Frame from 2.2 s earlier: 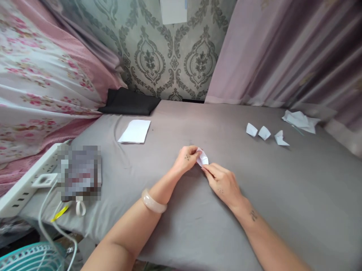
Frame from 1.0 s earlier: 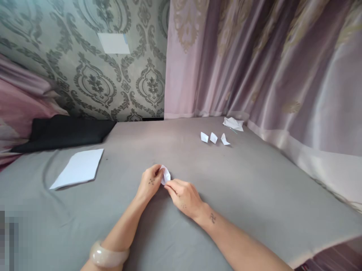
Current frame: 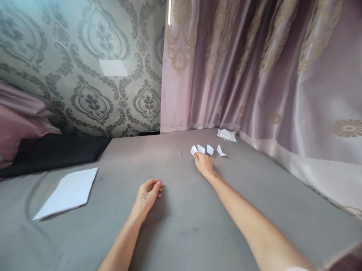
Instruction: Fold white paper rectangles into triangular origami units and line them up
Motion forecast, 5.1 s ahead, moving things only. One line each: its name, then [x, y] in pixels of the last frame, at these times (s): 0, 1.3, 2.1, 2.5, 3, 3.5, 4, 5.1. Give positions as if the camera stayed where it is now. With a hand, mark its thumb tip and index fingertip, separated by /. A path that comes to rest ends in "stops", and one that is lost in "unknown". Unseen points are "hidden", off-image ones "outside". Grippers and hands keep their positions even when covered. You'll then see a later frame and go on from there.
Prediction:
left hand: [163, 181]/[163, 184] [163, 181]/[163, 184] [163, 181]/[163, 184] [164, 181]/[163, 184] [163, 182]/[163, 185] [164, 181]/[163, 185] [163, 182]/[164, 185] [90, 185]/[95, 182]
right hand: [196, 156]/[194, 157] [190, 160]/[192, 156] [189, 160]/[192, 156] [196, 157]/[195, 155] [195, 157]/[193, 157] [195, 159]/[192, 160] [195, 175]/[192, 175] [189, 188]/[185, 182]

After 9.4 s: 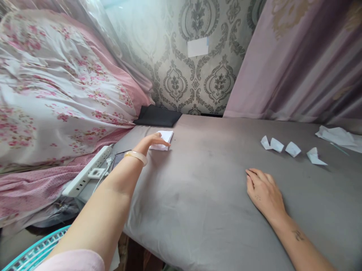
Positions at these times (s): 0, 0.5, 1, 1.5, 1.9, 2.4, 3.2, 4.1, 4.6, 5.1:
white paper sheet: [162, 139] [163, 140] [204, 127] [232, 169] [228, 178] [229, 177] [230, 172] stops
left hand: [169, 146]/[162, 137] [166, 139]/[163, 138] [198, 128]/[203, 124] [225, 169]/[224, 163] [219, 174]/[215, 160] [213, 178]/[221, 174] [219, 174]/[217, 178] [218, 172]/[214, 177] stops
right hand: [249, 178]/[246, 171] [249, 178]/[246, 171] [250, 176]/[244, 171] [243, 177]/[239, 180] [246, 179]/[242, 170] [247, 184]/[235, 177] [243, 179]/[241, 186] [241, 177]/[246, 187] stops

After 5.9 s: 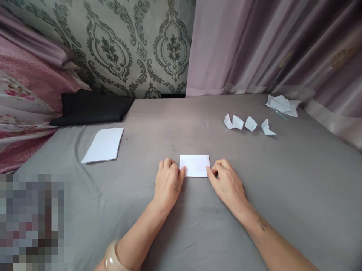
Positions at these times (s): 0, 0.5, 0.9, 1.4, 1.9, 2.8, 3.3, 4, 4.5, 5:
left hand: [183, 168]/[179, 176] [183, 169]/[179, 174] [183, 171]/[189, 171] [191, 175]/[189, 171] [185, 174]/[187, 168] [179, 175]/[187, 168] [181, 174]/[187, 171] [193, 168]/[190, 161] [197, 157]/[193, 156] [191, 155]/[187, 157]
right hand: [208, 169]/[214, 177] [209, 168]/[210, 163] [210, 176]/[199, 173] [205, 193]/[196, 175] [200, 193]/[194, 174] [216, 197]/[213, 181] [205, 163]/[201, 153] [201, 168]/[200, 165] [206, 169]/[205, 172] [216, 167]/[207, 152]

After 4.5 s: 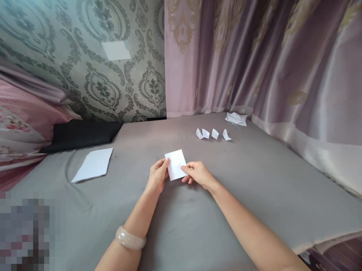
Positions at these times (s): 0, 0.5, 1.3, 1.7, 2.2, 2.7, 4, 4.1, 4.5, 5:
left hand: [172, 158]/[171, 161] [168, 159]/[167, 162] [166, 176]/[176, 169] [173, 174]/[179, 171] [171, 178]/[175, 178] [172, 169]/[172, 174] stops
right hand: [180, 167]/[181, 171] [188, 165]/[180, 155] [187, 171]/[175, 170] [188, 172]/[177, 169] [185, 175]/[182, 178] [185, 166]/[188, 174] [185, 164]/[188, 171] stops

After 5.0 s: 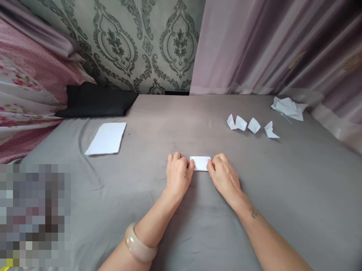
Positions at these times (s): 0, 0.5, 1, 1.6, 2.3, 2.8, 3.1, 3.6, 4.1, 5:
white paper sheet: [200, 163] [200, 163] [200, 164] [202, 166] [202, 167] [201, 165] [203, 165] [203, 160] [196, 159] [190, 164]
left hand: [192, 160]/[189, 170] [192, 160]/[189, 170] [195, 163]/[198, 163] [185, 170]/[194, 160] [192, 164]/[196, 160] [193, 169]/[190, 158] [194, 171]/[191, 166] [194, 165]/[193, 160] [194, 159]/[194, 162] [182, 178]/[193, 173]
right hand: [210, 161]/[211, 167] [210, 161]/[211, 165] [206, 166]/[200, 164] [200, 186]/[195, 169] [197, 185]/[194, 168] [212, 183]/[208, 169] [211, 173]/[212, 167] [211, 167]/[205, 168] [205, 174]/[197, 176] [202, 176]/[195, 178]

